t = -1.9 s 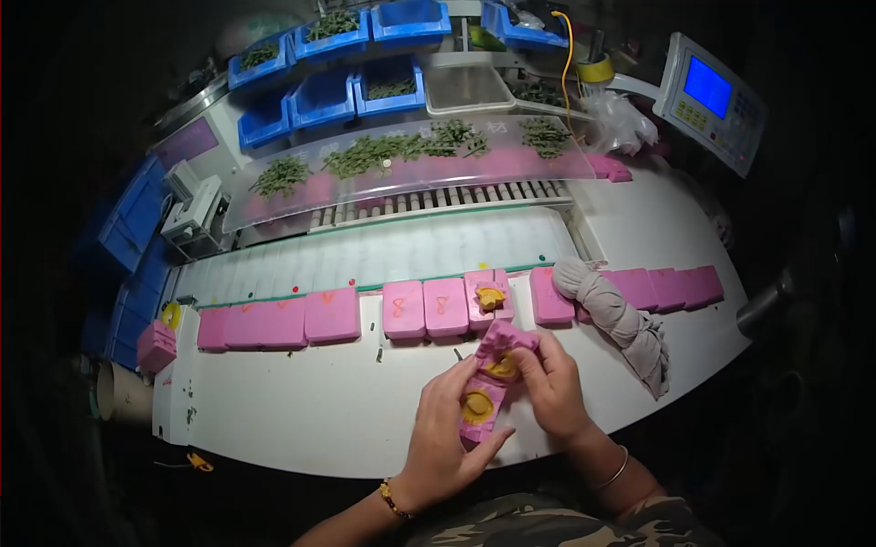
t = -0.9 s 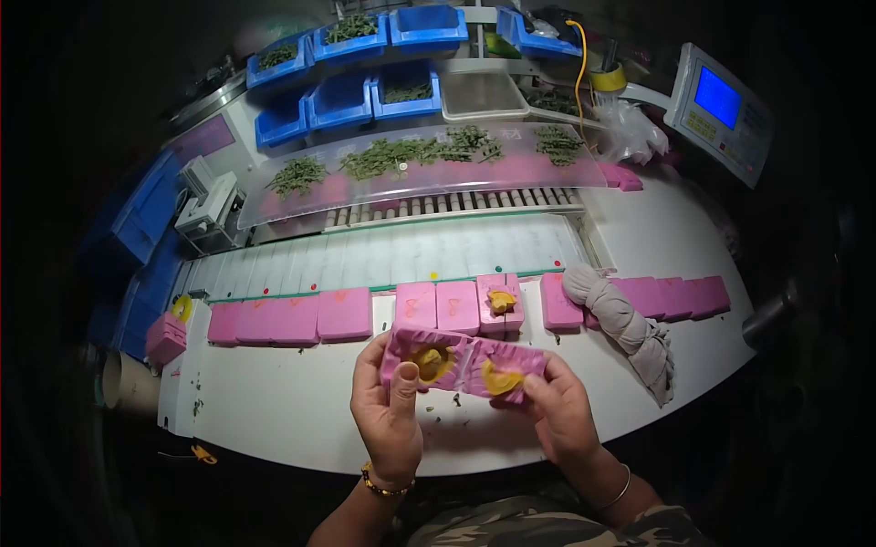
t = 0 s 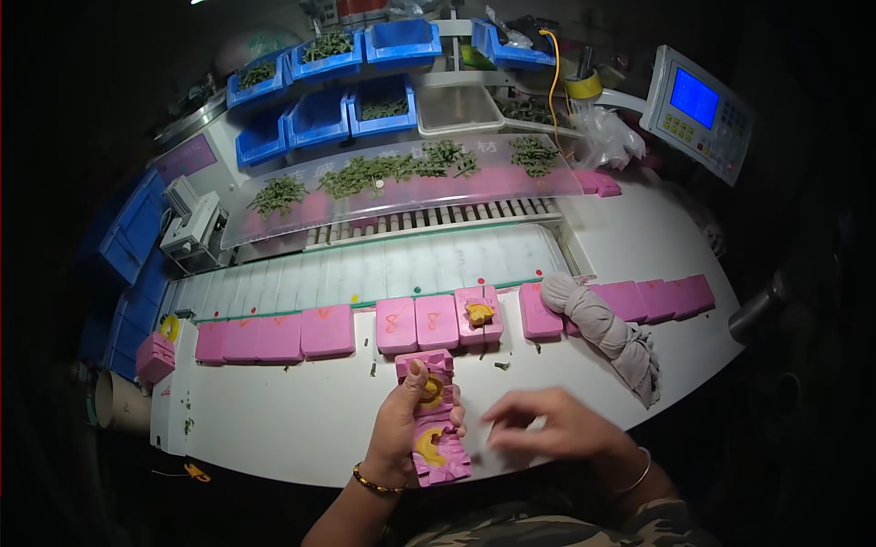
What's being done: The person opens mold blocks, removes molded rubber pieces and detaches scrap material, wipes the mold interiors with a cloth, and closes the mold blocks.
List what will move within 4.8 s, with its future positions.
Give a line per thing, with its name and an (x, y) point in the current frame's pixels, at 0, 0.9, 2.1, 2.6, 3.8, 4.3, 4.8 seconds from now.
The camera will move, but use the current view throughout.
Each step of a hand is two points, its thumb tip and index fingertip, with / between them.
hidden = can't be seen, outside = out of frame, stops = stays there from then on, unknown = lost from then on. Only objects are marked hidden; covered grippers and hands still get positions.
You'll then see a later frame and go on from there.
pink hinged mold block: (433, 417) (443, 429) (383, 413) (412, 427) (396, 413) stops
knotted gray cloth: (604, 330) (520, 393) (587, 324) (596, 335) stops
yellow mold core insert: (479, 313) (479, 313) (479, 313) (479, 313) (426, 449) (432, 439) (436, 445)
left hand: (404, 363)/(445, 372) (414, 361)/(465, 385) (322, 367)/(392, 384) (363, 375)/(423, 395) (331, 422)/(382, 368) (344, 413)/(389, 359) (344, 412)/(389, 360)
right hand: (495, 443)/(491, 424) (490, 420)/(450, 402) (574, 326)/(552, 296) (478, 322)/(471, 293) (439, 438)/(450, 407) (444, 435)/(451, 409) (451, 438)/(445, 410)

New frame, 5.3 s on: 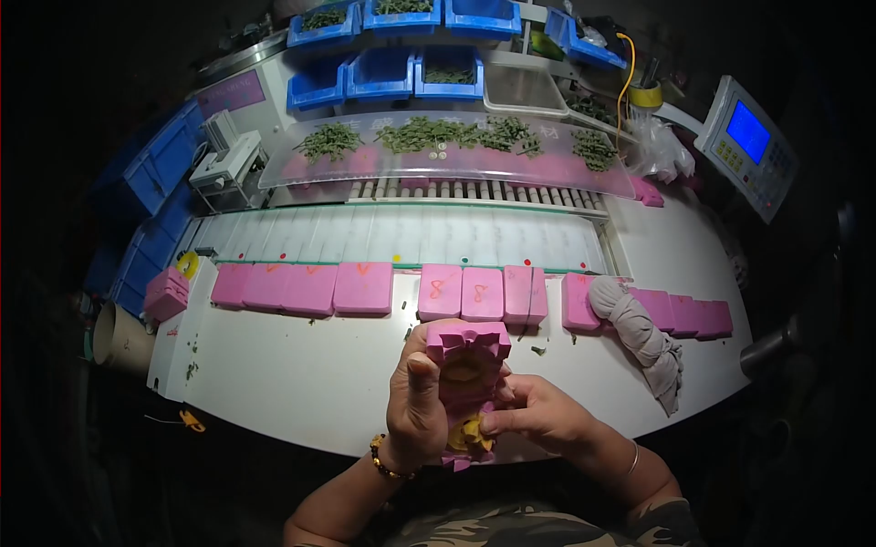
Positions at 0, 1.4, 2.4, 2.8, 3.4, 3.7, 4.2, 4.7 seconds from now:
pink hinged mold block: (468, 386) (490, 405) (518, 411) (488, 414) (498, 418) (500, 422) (496, 406) (490, 414)
yellow mold core insert: (474, 433) (481, 398) (511, 388) (487, 392) (496, 401) (497, 405) (494, 398) (490, 403)
left hand: (404, 360)/(466, 330) (519, 462)/(461, 428) (500, 409)/(492, 370) (474, 385)/(477, 363) (481, 403)/(467, 370) (479, 413)/(467, 376) (481, 398)/(471, 367) (479, 400)/(468, 362)
right hand: (480, 422)/(471, 415) (473, 410)/(469, 379) (519, 376)/(503, 358) (491, 410)/(492, 372) (499, 413)/(490, 376) (501, 417)/(490, 383) (494, 411)/(487, 374) (490, 419)/(492, 383)

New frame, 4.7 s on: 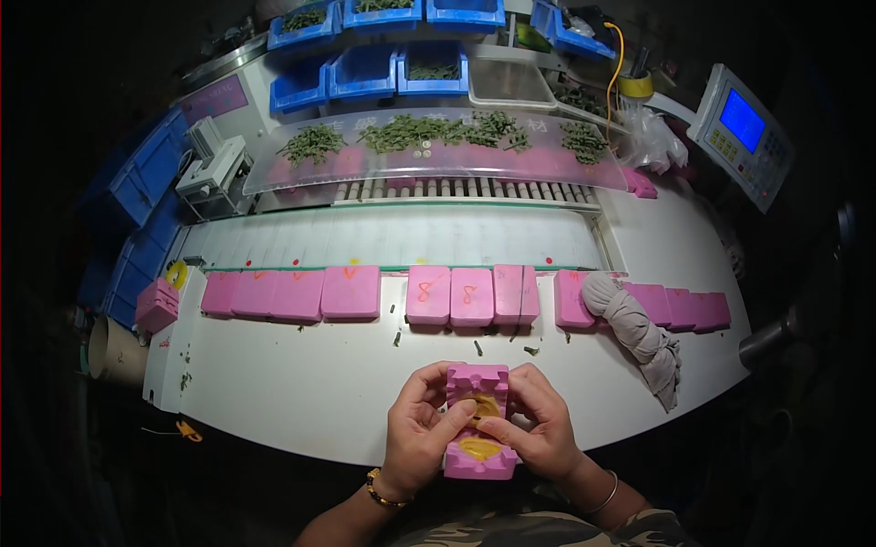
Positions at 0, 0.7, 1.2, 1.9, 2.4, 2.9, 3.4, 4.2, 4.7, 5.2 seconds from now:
pink hinged mold block: (479, 421) (488, 412) (489, 412) (490, 409) (527, 446) (299, 223) (243, 202) stops
pink split mold block: (516, 294) (516, 294) (516, 294) (516, 294) (516, 294) (516, 294) (515, 295) (513, 398) (550, 366) (513, 383)
thin black rubber band: (521, 293) (521, 293) (521, 293) (521, 293) (521, 293) (521, 293) (525, 330) (530, 399) (550, 364) (512, 385)
left hand: (470, 405)/(458, 367) (472, 410)/(465, 367) (464, 402)/(462, 363) (475, 429)/(477, 380) (485, 487)/(507, 425) (341, 251)/(319, 234) (336, 244)/(306, 218) (510, 434)/(509, 370) (511, 415)/(502, 376) (488, 421)/(488, 409)
right hand: (481, 425)/(483, 387) (493, 409)/(486, 371) (487, 419)/(485, 368) (481, 441)/(498, 389) (565, 463)/(518, 414) (552, 338)/(570, 278) (514, 329)/(511, 259) (509, 449)/(517, 338) (523, 388)/(545, 331) (494, 418)/(523, 349)

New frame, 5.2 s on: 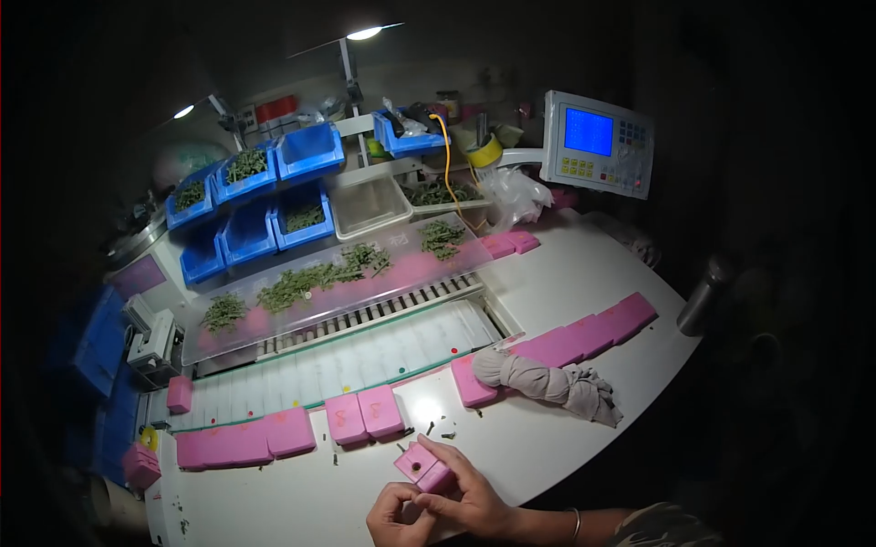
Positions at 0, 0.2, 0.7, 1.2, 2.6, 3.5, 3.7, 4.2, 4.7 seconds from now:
pink split mold block: (427, 468) (426, 481) (438, 507) (423, 476) (412, 485) (387, 459) (385, 459) (395, 474) (385, 483)
thin black rubber band: (430, 469) (428, 481) (387, 499) (344, 482) (375, 478) (348, 454) (345, 451) (339, 455) (340, 469)
left hand: (427, 502)/(422, 493) (419, 506)/(423, 499) (383, 503)/(414, 490) (414, 510)/(347, 452) (413, 503)/(408, 474) (374, 474)/(372, 447) (391, 485)/(368, 447) (396, 489)/(373, 457) (404, 509)/(379, 468)
right hand: (419, 499)/(423, 440) (425, 504)/(419, 449) (446, 522)/(414, 490) (435, 496)/(419, 455) (446, 497)/(427, 485) (470, 495)/(462, 490) (479, 485)/(467, 477) (413, 496)/(404, 444) (409, 493)/(401, 452)

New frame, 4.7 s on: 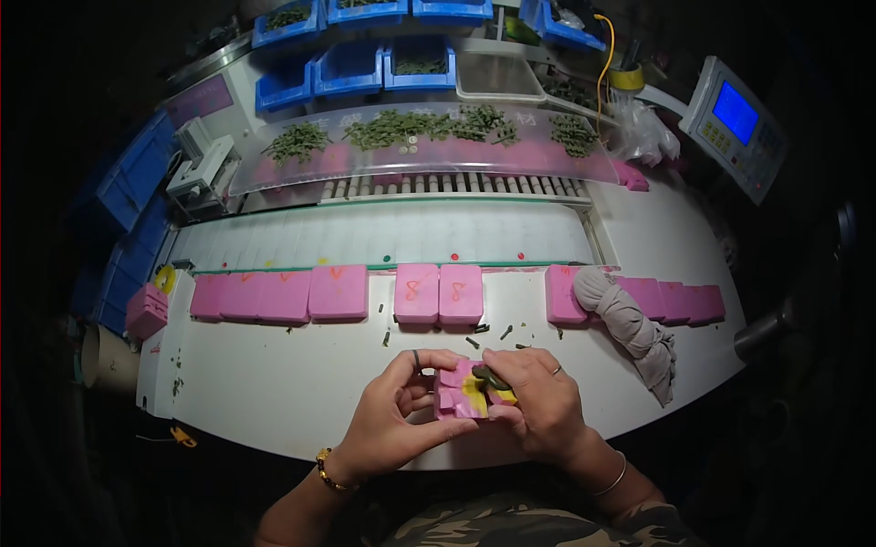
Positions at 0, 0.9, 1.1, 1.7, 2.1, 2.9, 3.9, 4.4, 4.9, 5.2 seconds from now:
pink split mold block: (463, 391) (394, 358) stops
dark green molded ring: (490, 377) (504, 362) (499, 371) (494, 389) (497, 383) (458, 365) (511, 361) (478, 383) (483, 395) (482, 397)
pink and yellow mold core piece: hidden (492, 383) (485, 387) (471, 392) (473, 388) (433, 362) (419, 393) (438, 402) stops
pink and yellow mold core piece: hidden (517, 371) (515, 377) (512, 386) (515, 373) (587, 348) hidden hidden hidden hidden
thin black rubber band: (416, 360) (416, 374) (434, 379) (434, 369) (438, 366) hidden hidden (443, 378) stops
left hand: (470, 428)/(455, 368) (478, 413)/(454, 375) (485, 404)/(472, 381) (471, 400)/(465, 379) (474, 393)/(477, 379) (422, 363)/(442, 362) (386, 352)/(413, 355) (475, 394)/(478, 393) (469, 402)/(469, 389) (462, 398)/(470, 383)
right hand: (481, 410)/(492, 356) (538, 357)/(500, 353) (533, 370)/(499, 357) (511, 393)/(511, 372) (528, 374)/(513, 369) (609, 327)/(585, 330) (527, 381)/(534, 366) (506, 400)/(498, 386) (500, 394)/(495, 377) (496, 402)/(495, 385)

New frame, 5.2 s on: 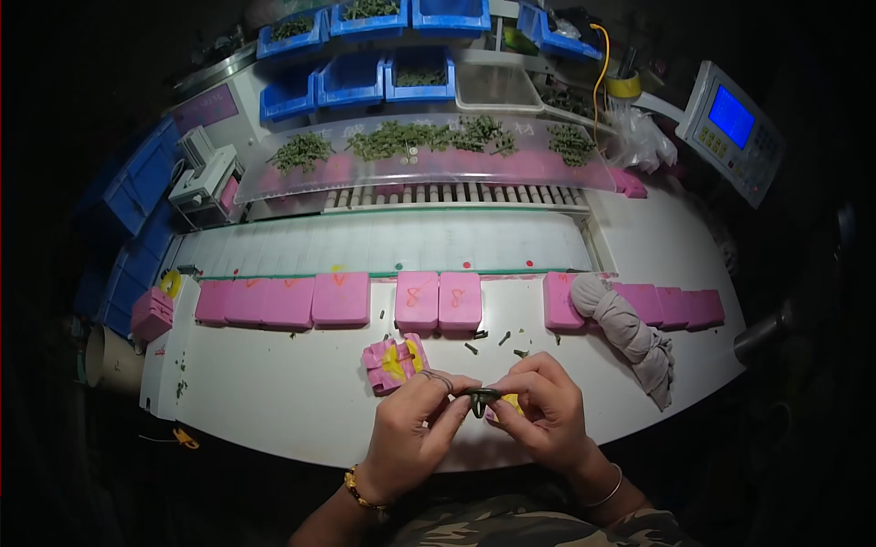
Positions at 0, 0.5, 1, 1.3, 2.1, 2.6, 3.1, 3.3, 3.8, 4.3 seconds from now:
dark green molded ring: (479, 399) (494, 384) (477, 391) (479, 392) (481, 405) (479, 372) (447, 365) (468, 378) (502, 389) hidden
pink and yellow mold core piece: (432, 404) (429, 404) (422, 405) (426, 406) (433, 403) (424, 398) (392, 388) (412, 394) (431, 401) (405, 401)
pink and yellow mold core piece: hidden hidden hidden hidden hidden (534, 383) (524, 374) (527, 378) (554, 366) hidden
thin black rubber band: (441, 380) (437, 380) (430, 381) (436, 381) (443, 379) (433, 374) (397, 362) (420, 370) (440, 375) (410, 375)
left hand: (460, 401)/(468, 386) (471, 403)/(472, 382) (459, 398)/(462, 383) (461, 398)/(462, 383) (469, 404)/(476, 390) (467, 389)/(471, 384) (427, 376)/(430, 368) (447, 388)/(446, 376) (469, 397)/(471, 381) (441, 395)/(442, 377)
right hand: (493, 405)/(492, 388) (509, 397)/(507, 380) (501, 400)/(508, 373) (497, 406)/(504, 384) (495, 426)/(509, 406) (505, 387)/(506, 375) (519, 379)/(514, 351) (504, 387)/(497, 359) (520, 385)/(507, 380) (583, 136)/(574, 130)

